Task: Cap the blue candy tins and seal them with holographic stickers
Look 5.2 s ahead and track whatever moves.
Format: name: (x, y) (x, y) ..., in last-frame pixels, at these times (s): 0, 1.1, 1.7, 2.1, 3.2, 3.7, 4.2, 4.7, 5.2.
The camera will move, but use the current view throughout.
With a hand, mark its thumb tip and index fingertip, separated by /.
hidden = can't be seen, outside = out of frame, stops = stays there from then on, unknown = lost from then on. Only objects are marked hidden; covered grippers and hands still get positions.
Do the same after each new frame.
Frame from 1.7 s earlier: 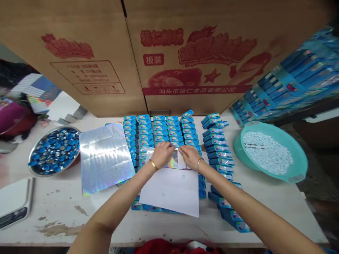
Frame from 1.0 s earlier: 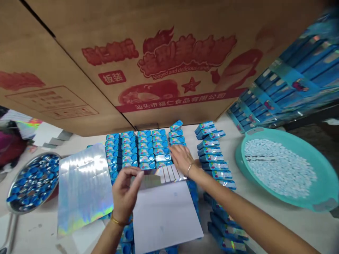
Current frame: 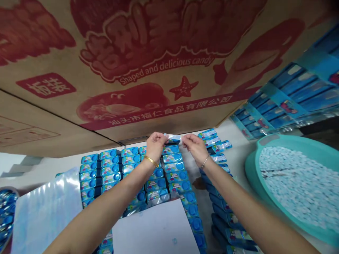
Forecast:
white backing sheet with holographic stickers: (154, 233) (154, 233) outside (164, 245) (164, 231) (164, 231) (164, 231) (166, 221) (164, 236)
left hand: (169, 135)/(165, 139) (169, 140)/(165, 136) (155, 214)/(156, 211) (154, 190)/(158, 187) (171, 153)/(166, 157) (170, 149)/(169, 151) (170, 150)/(165, 145) (163, 162)/(165, 158) (145, 195)/(148, 195)
right hand: (181, 136)/(183, 142) (185, 148)/(179, 142) (167, 213)/(160, 195) (168, 185)/(169, 191) (184, 153)/(184, 158) (184, 148)/(184, 153) (182, 149)/(180, 148) (177, 178)/(175, 162) (157, 193)/(157, 194)

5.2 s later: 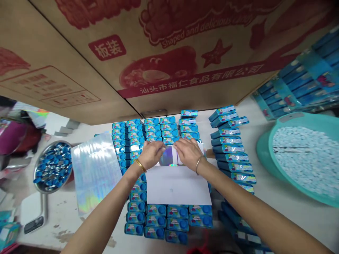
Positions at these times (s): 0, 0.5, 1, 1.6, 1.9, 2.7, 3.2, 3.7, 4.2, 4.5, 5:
holographic sticker strip: hidden hidden (175, 125) (168, 107) (178, 111) (177, 112) (175, 112) (195, 131) (195, 133) (192, 133) (191, 135)
holographic sticker strip: hidden hidden hidden (176, 129) (192, 127) stops
left hand: (164, 148)/(166, 150) (169, 154)/(174, 151) (168, 141)/(176, 129) (177, 126)/(165, 110) (189, 124)/(178, 112) (187, 126)/(175, 114) (188, 122)/(179, 115) (189, 126)/(188, 129) (189, 133)/(189, 134) (189, 133)/(182, 126) (167, 142)/(167, 137)
right hand: (175, 146)/(174, 148) (176, 139)/(179, 146) (179, 138)/(182, 143) (193, 136)/(184, 133) (199, 127)/(197, 130) (201, 125)/(204, 110) (201, 123)/(203, 115) (202, 126)/(202, 133) (201, 130)/(201, 134) (201, 132)/(199, 133) (201, 144)/(203, 147)

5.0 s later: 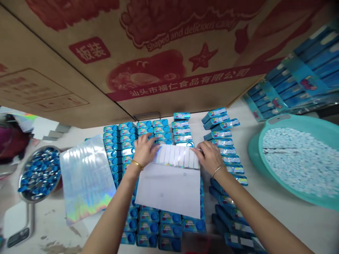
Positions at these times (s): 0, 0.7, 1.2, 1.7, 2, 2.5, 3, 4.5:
white backing sheet with holographic stickers: (171, 180) (180, 241) (178, 218) (179, 222) (173, 220) (175, 207) stops
holographic sticker strip: hidden hidden (139, 191) (149, 175) (106, 167) (159, 144) (174, 132) (197, 152)
holographic sticker strip: hidden hidden hidden hidden (131, 189) (185, 158) (190, 144) (188, 145)
left hand: (160, 147)/(161, 141) (146, 181)/(151, 175) (138, 197)/(136, 187) (144, 193)/(148, 179) (125, 192)/(107, 175) (176, 159)/(161, 146) (185, 146)/(171, 135) (189, 152)/(187, 155)
right hand: (194, 149)/(196, 151) (154, 176)/(158, 181) (160, 170)/(161, 174) (156, 173)/(157, 177) (155, 177)/(154, 174) (190, 159)/(192, 165) (199, 143)/(198, 147) (204, 152)/(204, 157)

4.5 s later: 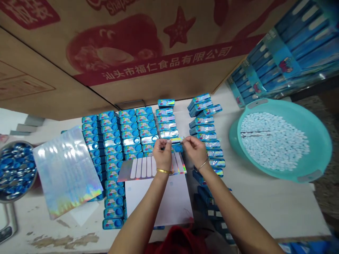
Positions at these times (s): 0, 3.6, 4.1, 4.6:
white backing sheet with holographic stickers: (158, 192) outside outside outside
left hand: (170, 140)/(168, 143) outside unknown

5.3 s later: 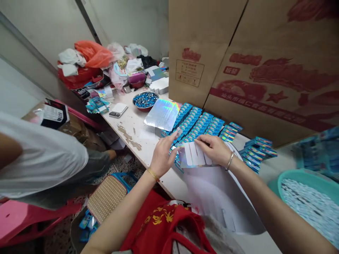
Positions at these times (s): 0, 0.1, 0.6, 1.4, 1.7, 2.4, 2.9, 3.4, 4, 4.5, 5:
white backing sheet with holographic stickers: (217, 187) (219, 188) (246, 210) (276, 234) stops
holographic sticker strip: (179, 132) (185, 130) (210, 138) (194, 141) (198, 140) (208, 134) (204, 131) (210, 155) (210, 157) (207, 158) (211, 164)
holographic sticker strip: hidden hidden (221, 160) (217, 161) (223, 156) (223, 145) (219, 144) (218, 147) stops
left hand: (179, 150)/(179, 135) (183, 147)/(186, 131) (220, 158)/(224, 138) (228, 158)/(219, 141) (229, 149)/(221, 136) (224, 137)/(225, 126) (224, 138)/(222, 125) (231, 137)/(228, 138) (223, 141)/(222, 141) (221, 142)/(217, 135) (195, 120)/(190, 116)
right hand: (196, 140)/(199, 148) (196, 141)/(200, 149) (254, 156)/(251, 164) (260, 176)/(246, 172) (241, 154)/(234, 160) (236, 142)/(232, 145) (233, 145)/(228, 145) (243, 142)/(234, 146) (235, 144)/(231, 147) (230, 148)/(228, 147) (227, 153)/(226, 151)

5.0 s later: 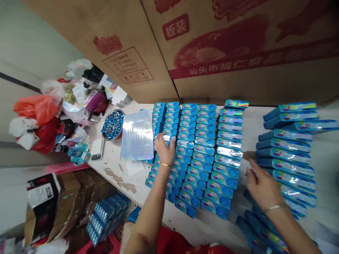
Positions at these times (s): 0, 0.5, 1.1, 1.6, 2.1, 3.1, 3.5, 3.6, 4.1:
full holographic sticker sheet: (137, 135) (135, 137) (140, 138) (139, 137) (189, 157) (245, 224) (243, 216) (237, 212) outside
left hand: (175, 139)/(167, 134) (152, 141)/(148, 140) (144, 144)/(146, 148) (142, 146)/(144, 150) (189, 208)/(197, 199) (181, 161)/(172, 127) (177, 188)/(170, 166) (177, 196)/(171, 177) unknown
right hand: (246, 171)/(243, 162) (228, 175)/(227, 169) (209, 188)/(207, 180) (196, 190)/(195, 182) (190, 174)/(187, 158) outside/(296, 240) outside/(279, 234) (306, 251)/(273, 208) unknown

